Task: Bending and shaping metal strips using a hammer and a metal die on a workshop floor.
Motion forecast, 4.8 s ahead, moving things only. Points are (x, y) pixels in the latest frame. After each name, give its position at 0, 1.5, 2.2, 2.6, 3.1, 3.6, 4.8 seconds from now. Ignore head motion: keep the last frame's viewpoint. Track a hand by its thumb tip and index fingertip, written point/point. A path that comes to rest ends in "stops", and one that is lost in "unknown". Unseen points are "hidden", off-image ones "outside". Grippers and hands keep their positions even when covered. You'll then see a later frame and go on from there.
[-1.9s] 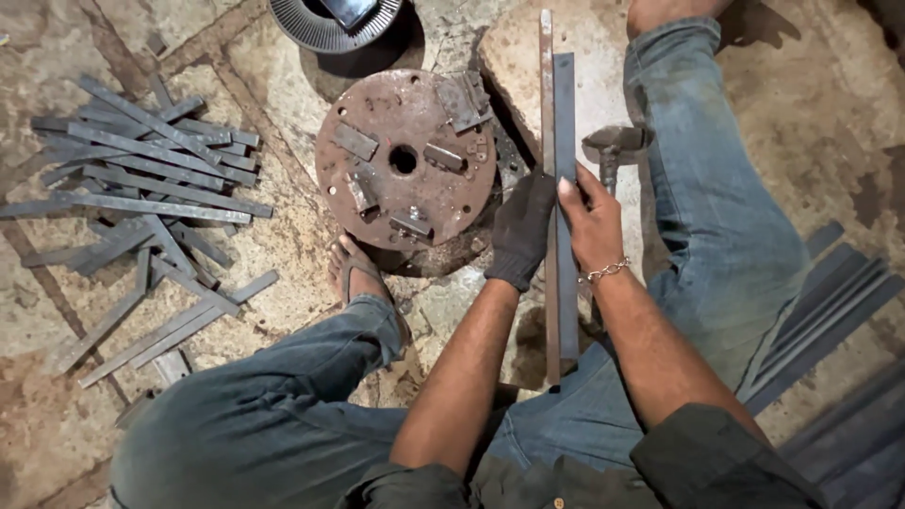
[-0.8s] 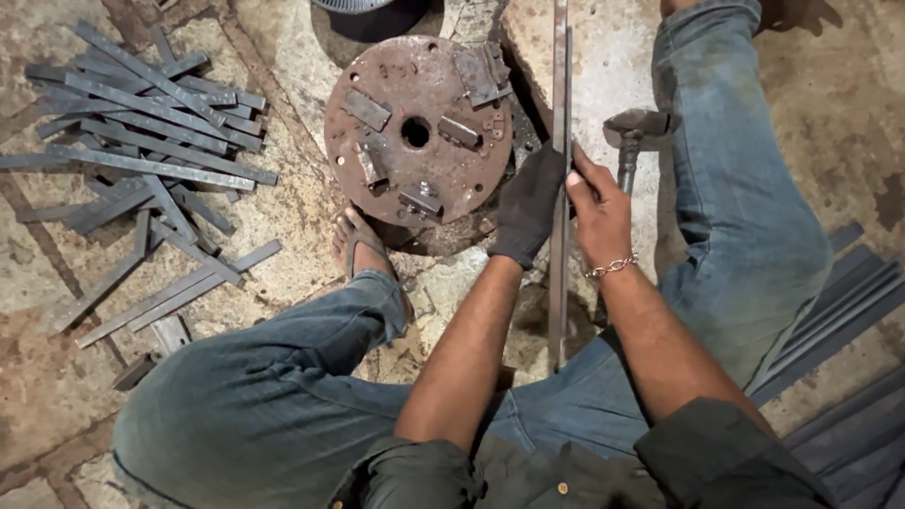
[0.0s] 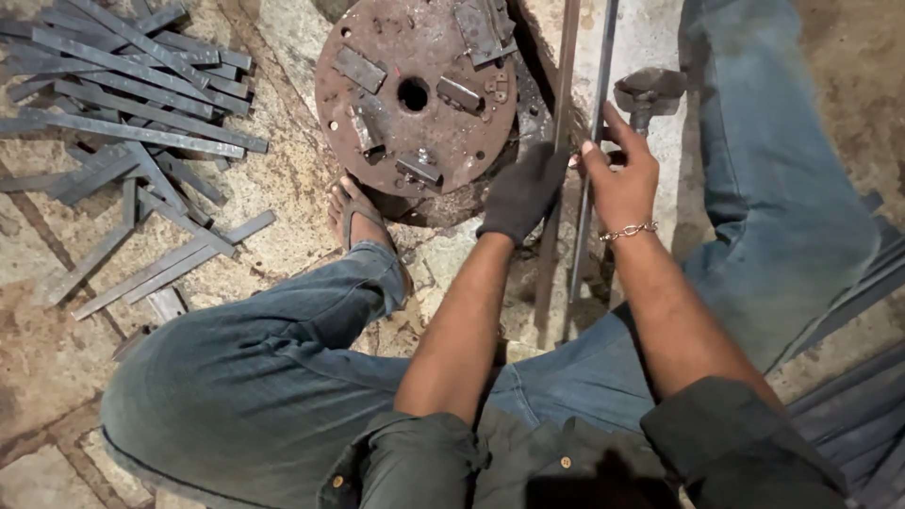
flat blue-gray metal strip: (595, 141) (613, 48) (617, 66) (616, 77) (594, 113) (633, 49) (612, 79)
long rusty metal bar: (559, 153) hidden hidden (538, 222) stops
metal-handled hammer: (635, 148) (657, 124) (695, 97) (726, 94) (656, 99) (664, 151) (669, 139)
left hand: (565, 152)/(551, 144) (578, 114)/(587, 149) (589, 157)/(581, 150) (574, 162)/(582, 201) (560, 190)/(568, 227) (599, 116)/(622, 149) (579, 167)/(583, 211)
right hand: (587, 148)/(608, 104) (643, 156)/(654, 163) (658, 120)/(676, 132) (685, 119)/(686, 131) (638, 119)/(651, 137) (649, 150)/(633, 189) (633, 150)/(653, 162)

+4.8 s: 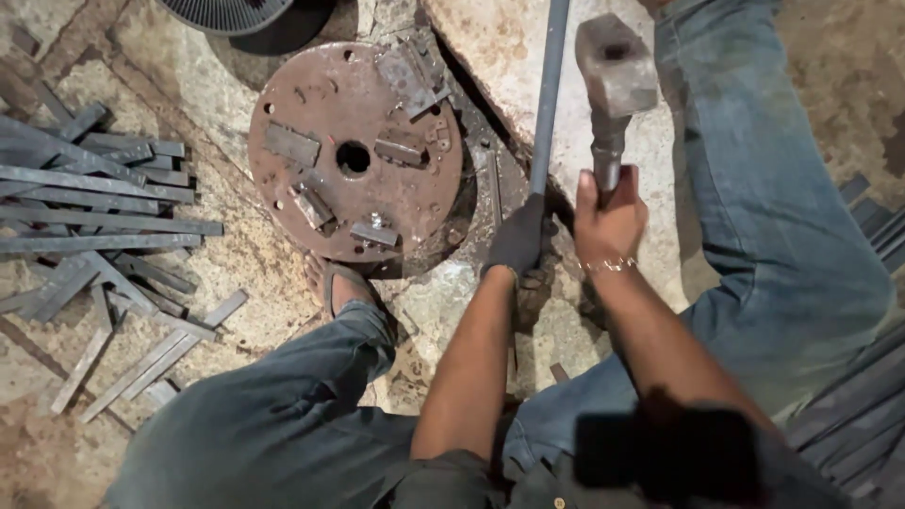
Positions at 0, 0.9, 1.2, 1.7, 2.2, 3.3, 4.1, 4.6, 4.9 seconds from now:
flat blue-gray metal strip: (547, 107) (534, 120) (542, 132) (547, 130) (543, 116) (551, 104) (556, 114) (545, 114) (546, 134)
metal-handled hammer: (608, 158) (597, 129) (623, 122) (619, 106) (581, 142) (594, 153) (594, 153) (608, 156) (651, 113)
left hand: (534, 194)/(549, 234) (513, 212)/(540, 226) (542, 223)/(542, 237) (545, 223)/(543, 246) (543, 212)/(547, 238) (550, 199)/(552, 197) (548, 122)/(602, 139) (549, 182)/(562, 211) (544, 208)/(553, 237)
right hand: (577, 174)/(601, 180) (581, 152)/(595, 168) (602, 147)/(616, 166) (596, 131)/(609, 145) (570, 162)/(596, 165) (574, 130)/(584, 114) (603, 148)/(618, 135) (597, 163)/(620, 166) (631, 125)/(624, 133)

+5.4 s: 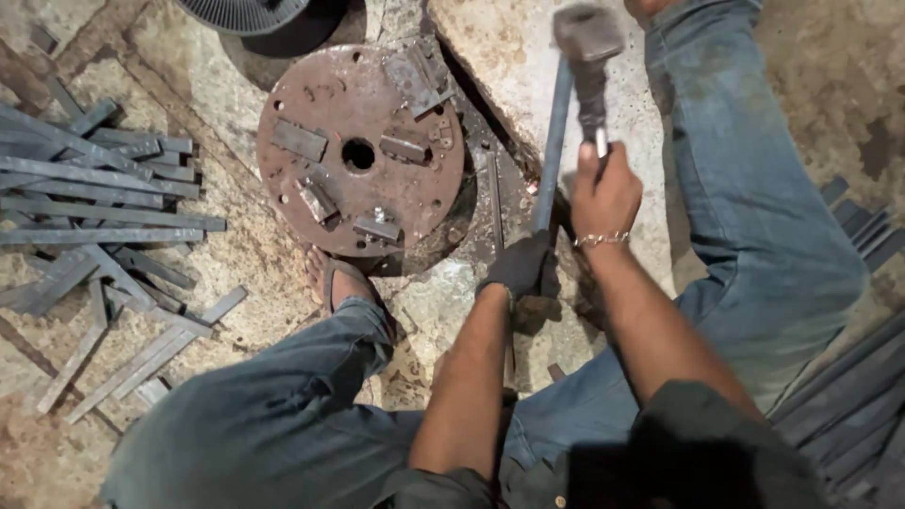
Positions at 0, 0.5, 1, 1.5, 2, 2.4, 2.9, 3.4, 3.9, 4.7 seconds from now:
flat blue-gray metal strip: (552, 150) (547, 139) (564, 110) (548, 92) (553, 90) (557, 95) (559, 112) (560, 92) (557, 90) (548, 164)
metal-handled hammer: (597, 130) (588, 164) (593, 170) (596, 160) (583, 141) (578, 149) (598, 155) (593, 170) (590, 168) (578, 123)
left hand: (545, 231)/(552, 264) (546, 208)/(550, 239) (556, 134)/(600, 148) (541, 174)/(556, 195) (544, 178)/(549, 196) (553, 203)/(552, 195) (552, 201)/(546, 223) (551, 127)/(583, 156) (543, 127)/(569, 163) (551, 254)/(551, 278)
right hand: (582, 146)/(593, 162) (582, 167)/(589, 193) (589, 178)/(577, 178) (580, 168)/(589, 188) (575, 159)/(596, 165) (570, 166)/(591, 174) (582, 166)/(602, 180) (581, 177)/(573, 185) (583, 173)/(570, 187) (568, 134)/(591, 141)

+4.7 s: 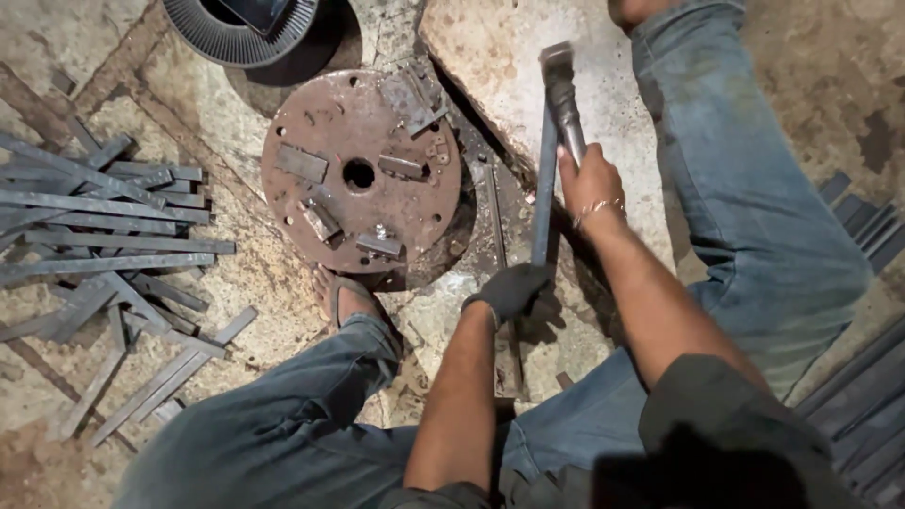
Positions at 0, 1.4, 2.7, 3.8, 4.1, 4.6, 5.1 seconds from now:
flat blue-gray metal strip: (546, 177) (545, 205) (566, 191) (555, 185) (559, 178) (558, 172) (578, 149)
long rusty metal bar: (505, 280) (505, 280) (530, 188) (539, 174) (541, 168) (543, 161) (523, 159)
metal-handled hammer: (574, 139) (601, 164) stops
left hand: (550, 266)/(550, 289) (526, 251)/(541, 277) (528, 164)/(532, 146) (527, 153)/(536, 159) (533, 154)/(539, 156) (537, 154)/(534, 145) (508, 145)/(517, 139)
right hand: (564, 147)/(588, 153) (543, 190)/(555, 190) (568, 177)/(569, 179) (558, 177)/(559, 181) (561, 173)/(561, 179) (560, 177)/(561, 178) (593, 163)/(567, 155)

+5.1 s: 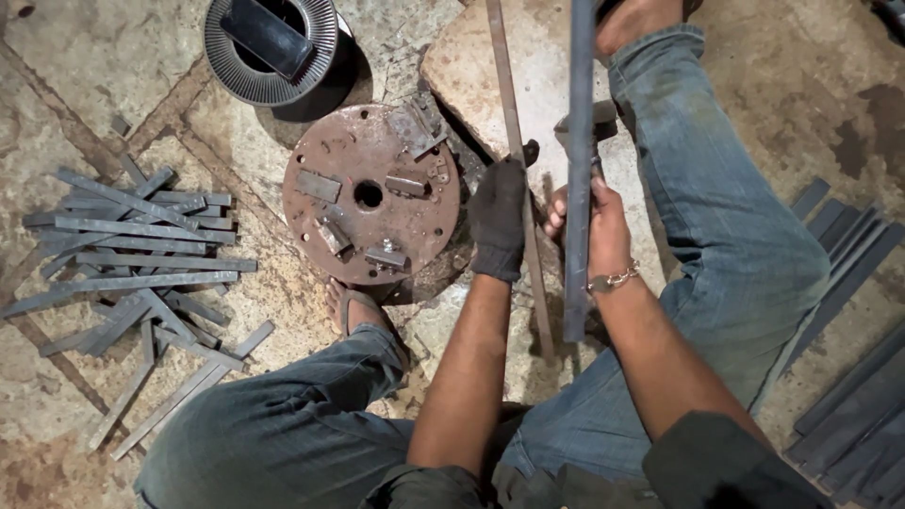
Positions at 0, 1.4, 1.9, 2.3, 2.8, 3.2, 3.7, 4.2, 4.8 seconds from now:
flat blue-gray metal strip: (578, 167) (549, 189) (549, 195) (551, 196) (577, 183) (560, 197) (547, 194) (548, 197) (552, 211)
long rusty metal bar: (522, 177) (530, 185) (532, 186) (532, 184) (523, 188) (526, 190) (525, 190) (526, 193) (533, 202)
left hand: (510, 164)/(520, 158) (522, 172)/(531, 173) (525, 174)/(530, 173) (525, 174)/(525, 169) (518, 168)/(528, 157) (521, 171)/(528, 167) (524, 172)/(528, 174) (526, 178)/(532, 178) (527, 186)/(529, 182)
right hand: (593, 181)/(568, 174) (547, 191)/(552, 173) (545, 197)/(545, 179) (544, 198)/(543, 181) (593, 183)/(574, 170) (557, 190)/(563, 164) (545, 193)/(552, 165) (547, 195)/(555, 166) (548, 203)/(553, 176)

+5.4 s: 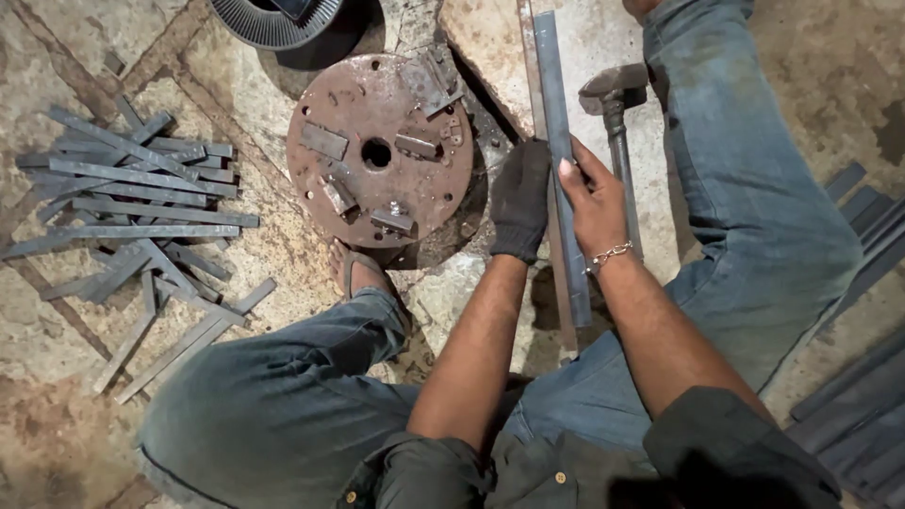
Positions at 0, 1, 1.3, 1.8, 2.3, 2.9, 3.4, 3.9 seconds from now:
flat blue-gray metal strip: (563, 173) (499, 188) (479, 169) (448, 144) (429, 125) (429, 130) (422, 123) (415, 126)
long rusty metal bar: (546, 167) (491, 242) (401, 262) stops
metal-handled hammer: (619, 153) (619, 153) (619, 153) (619, 153) (619, 153) (523, 163) (440, 239) (449, 230)
left hand: (537, 150)/(542, 148) (528, 254)/(530, 251) (509, 247)/(506, 247) (401, 223)/(399, 219) (402, 218)/(401, 225) (405, 209)/(400, 213) (394, 221)/(393, 224) (390, 217)/(391, 216)
right hand: (561, 166)/(565, 138) (516, 201)/(516, 183) (476, 180)/(465, 175) (453, 169)/(442, 161) (607, 150)/(659, 129) (528, 194)/(541, 199) (456, 257)/(480, 245) (466, 245)/(487, 235)

